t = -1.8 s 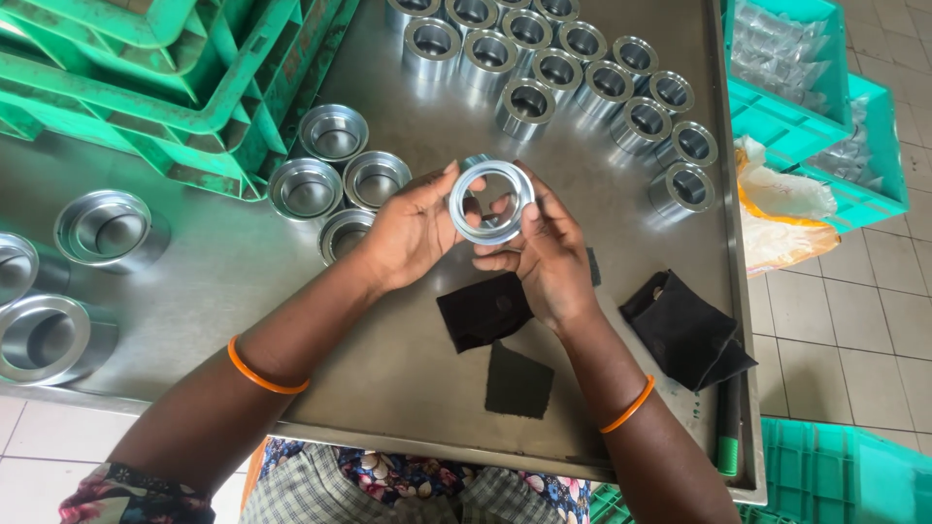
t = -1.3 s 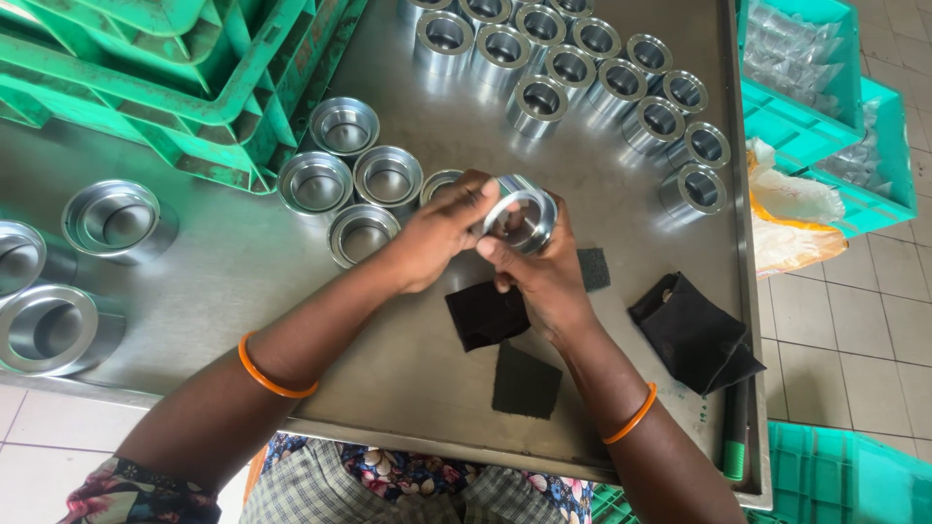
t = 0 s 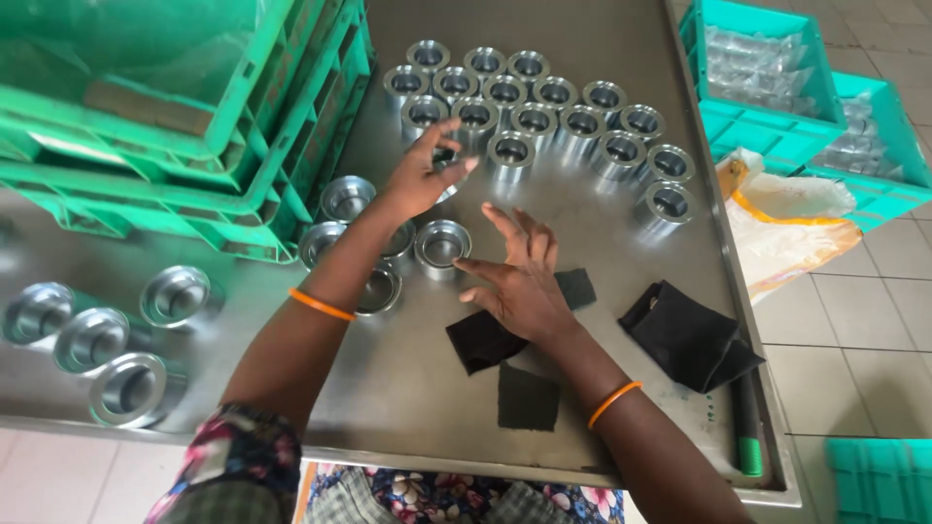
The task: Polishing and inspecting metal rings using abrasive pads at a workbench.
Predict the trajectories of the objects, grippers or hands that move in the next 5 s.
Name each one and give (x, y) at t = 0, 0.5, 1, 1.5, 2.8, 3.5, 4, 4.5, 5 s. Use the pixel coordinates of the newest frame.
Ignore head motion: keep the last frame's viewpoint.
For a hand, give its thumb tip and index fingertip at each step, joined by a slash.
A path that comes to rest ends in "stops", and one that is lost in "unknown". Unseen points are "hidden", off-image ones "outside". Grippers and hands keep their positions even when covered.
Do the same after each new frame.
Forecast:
shiny metal ring: (441, 169) (402, 184) stops
shiny metal ring: (510, 156) (510, 156) (525, 182) (501, 250) (487, 272) (507, 303) (520, 325) (523, 319) (522, 312)
grey-green abrasive pad: (572, 288) (572, 288) (572, 288) hidden hidden hidden hidden (519, 282) (520, 282)
left hand: (472, 168)/(457, 122) (472, 164)/(471, 149) (529, 195)/(522, 193) (499, 288)/(498, 266) (506, 302)/(507, 269) (530, 353)/(534, 324) (528, 348)/(539, 317) (522, 354)/(540, 316) (519, 349)/(532, 318)
right hand: (458, 303)/(459, 266) (481, 272)/(481, 258) (538, 218)/(540, 192) (526, 241)/(505, 206) (504, 260)/(497, 232) (461, 267)/(445, 251) (477, 276)/(456, 241) (504, 239)/(478, 214) (515, 230)/(474, 223)

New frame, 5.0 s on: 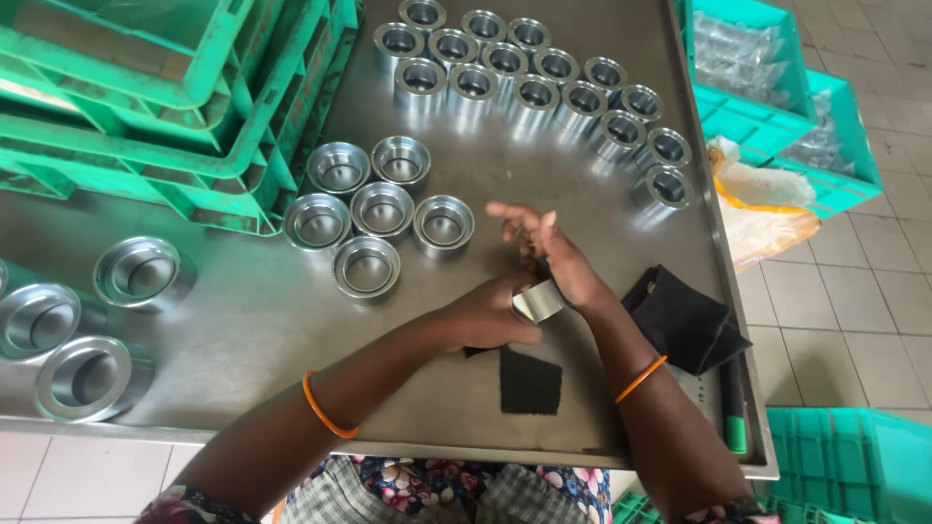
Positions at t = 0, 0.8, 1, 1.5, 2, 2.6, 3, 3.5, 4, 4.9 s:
shiny metal ring: (537, 301) (515, 301) (524, 291) (531, 237) (533, 241) (544, 247) (530, 244) (484, 228) (513, 247) (470, 252)
grey-green abrasive pad: (543, 271) hidden hidden hidden hidden hidden hidden hidden (576, 274) (576, 274)
left hand: (535, 339)/(544, 306) (529, 327)/(539, 292) (522, 328)/(537, 275) (532, 285)/(532, 252) (537, 289)/(531, 256) (540, 290)/(537, 254) (532, 286)/(532, 251) (443, 202)/(466, 213) (496, 228)/(515, 228) (429, 192)/(492, 198)
right hand: (545, 218)/(493, 210) (476, 275)/(446, 229) (532, 224)/(498, 220) (544, 231)/(516, 232) (528, 247)/(522, 220) (537, 242)/(528, 211) (528, 252)/(524, 207) (516, 239)/(504, 196) (545, 222)/(515, 217) (504, 279)/(496, 232)

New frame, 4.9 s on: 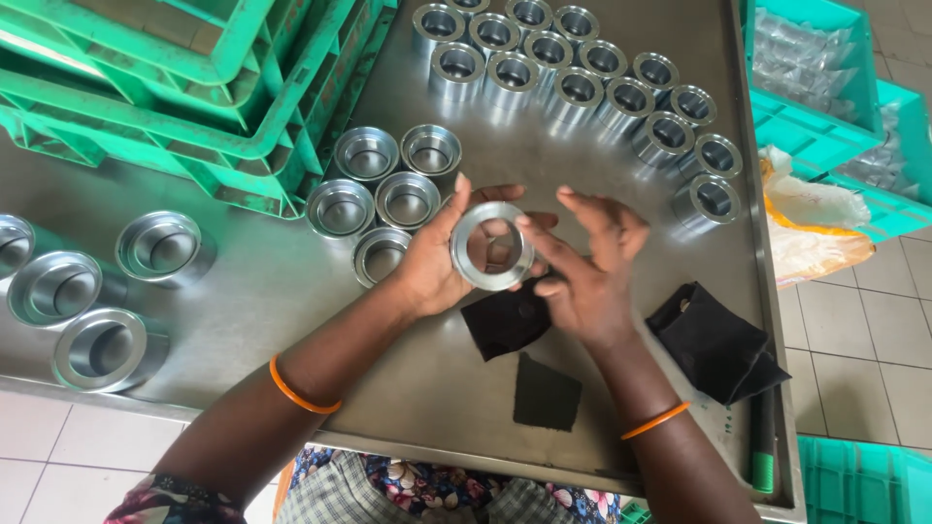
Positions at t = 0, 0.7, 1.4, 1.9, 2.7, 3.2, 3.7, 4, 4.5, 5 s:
shiny metal ring: (491, 246) (541, 155) (491, 169) stops
shiny metal ring: (708, 204) (708, 204) (594, 224) (552, 251) (537, 252) (531, 280) (559, 305) (551, 317) stops
grey-green abrasive pad: (603, 279) (603, 279) (603, 279) (603, 279) (603, 279) (590, 280) (577, 281) (573, 285) (564, 293) (577, 284)
left hand: (453, 179)/(521, 190) (580, 171)/(570, 106) (551, 210)/(538, 170) (544, 296)/(545, 268) (548, 306)/(542, 246) (545, 320)/(556, 255) (545, 344)/(567, 296) (546, 351)/(565, 317) (540, 346)/(556, 308) (541, 347)/(569, 302)
right hand: (524, 280)/(521, 228) (665, 226)/(690, 197) (591, 239)/(607, 188) (543, 255)/(536, 224) (529, 250)/(513, 224) (562, 227)/(559, 217) (554, 239)/(515, 217) (521, 262)/(485, 237) (528, 241)/(485, 219) (544, 223)/(507, 215)

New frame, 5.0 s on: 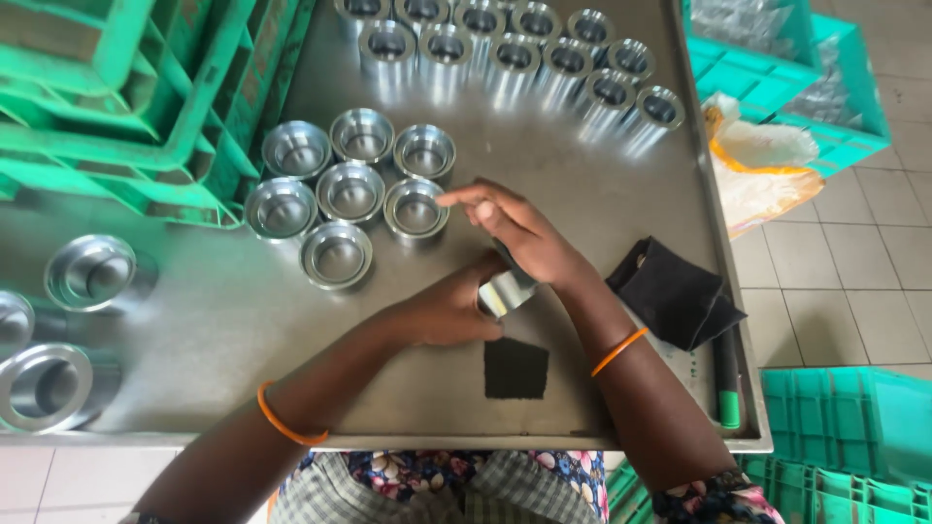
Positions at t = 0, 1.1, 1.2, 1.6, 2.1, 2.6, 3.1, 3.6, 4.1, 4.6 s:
shiny metal ring: (505, 293) (493, 299) (494, 298) (498, 295) (508, 300) (501, 268) (489, 220) (497, 228) (498, 229) (482, 244)
grey-green abrasive pad: (513, 263) hidden hidden hidden hidden hidden (570, 250) stops
left hand: (497, 330)/(521, 281) (487, 338)/(508, 280) (486, 333)/(502, 290) (493, 336)/(520, 277) (502, 339)/(524, 290) (513, 318)/(510, 238) (493, 269)/(490, 231) (504, 283)/(493, 242) (503, 282)/(497, 243) (495, 284)/(490, 222)
right hand: (476, 206)/(441, 203) (469, 216)/(438, 208) (410, 283)/(392, 243) (475, 212)/(446, 210) (499, 221)/(459, 225) (514, 222)/(508, 205) (490, 236)/(471, 208) (487, 246)/(472, 225) (508, 207)/(495, 181) (480, 250)/(462, 226)

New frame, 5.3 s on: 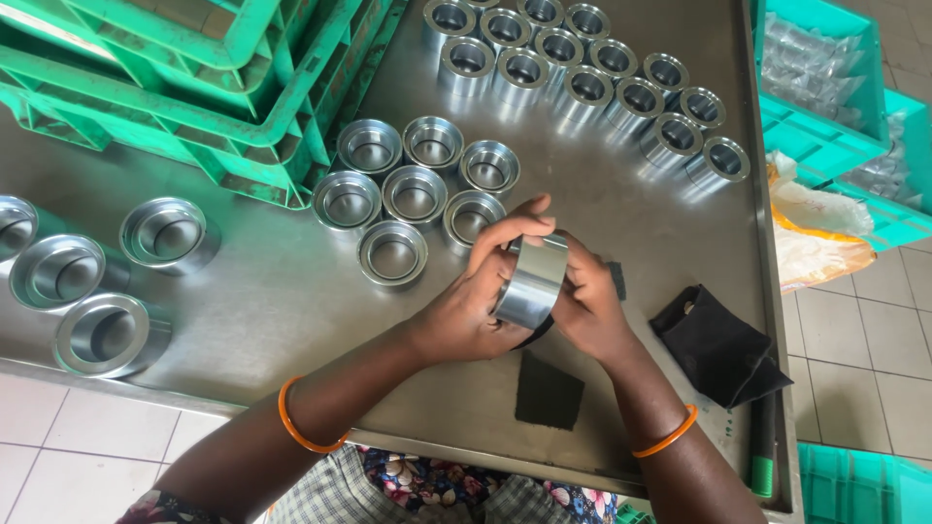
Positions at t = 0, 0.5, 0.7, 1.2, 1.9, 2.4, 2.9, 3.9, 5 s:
shiny metal ring: (532, 281) (544, 301) (543, 297) (555, 307) (544, 302) (553, 307) (551, 313) (545, 327) (551, 243)
grey-green abrasive pad: (612, 281) (602, 279) (598, 278) (564, 297) (556, 287) hidden hidden hidden hidden
left hand: (539, 311)/(541, 259) (533, 340)/(563, 285) (536, 336)/(567, 280) (550, 340)/(570, 295) (539, 336)/(563, 287) (546, 336)/(560, 311) (541, 332)/(560, 294) (542, 349)/(570, 301) (547, 293)/(556, 267)
right hand: (536, 281)/(526, 241) (569, 222)/(574, 205) (635, 200)/(586, 198) (564, 232)/(514, 205) (544, 227)/(500, 219) (485, 257)/(479, 217) (460, 285)/(450, 236) (494, 270)/(490, 235) (576, 235)/(561, 205)

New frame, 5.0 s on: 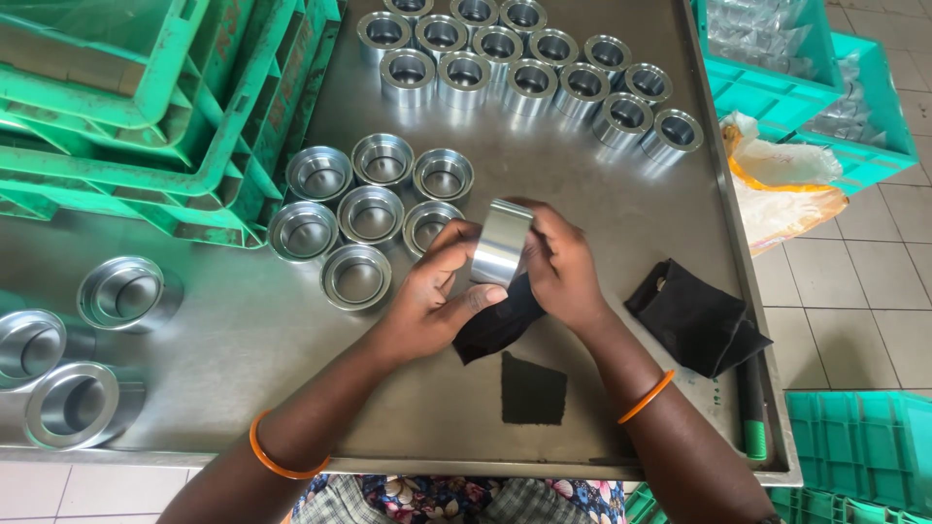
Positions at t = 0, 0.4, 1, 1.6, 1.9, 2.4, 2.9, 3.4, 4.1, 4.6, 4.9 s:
shiny metal ring: (501, 245) (503, 255) (500, 252) (476, 249) (449, 243) (481, 255) (445, 234) (441, 265) (322, 195) (309, 197) (309, 195)
shiny metal ring: (673, 137) (673, 137) (673, 137) (673, 137) (673, 137) (673, 137) (673, 137) (673, 137) (673, 137) (656, 187) (566, 214)
left hand: (501, 296)/(507, 268) (511, 311)/(505, 270) (505, 304)/(499, 264) (450, 229)/(471, 238) (412, 207)/(432, 230) (451, 222)/(476, 241) (389, 198)/(467, 203) (424, 226)/(456, 188) (388, 216)/(358, 175) (389, 222)/(394, 193) (467, 251)/(465, 213)
right hand: (528, 232)/(508, 205) (522, 246)/(499, 201) (498, 262)/(485, 231) (483, 258)/(480, 206) (484, 246)/(478, 200) (462, 289)/(473, 228) (456, 314)/(451, 260) (428, 372)/(407, 303) (633, 195)/(688, 146) (630, 203)/(654, 188) (579, 225)/(587, 180)

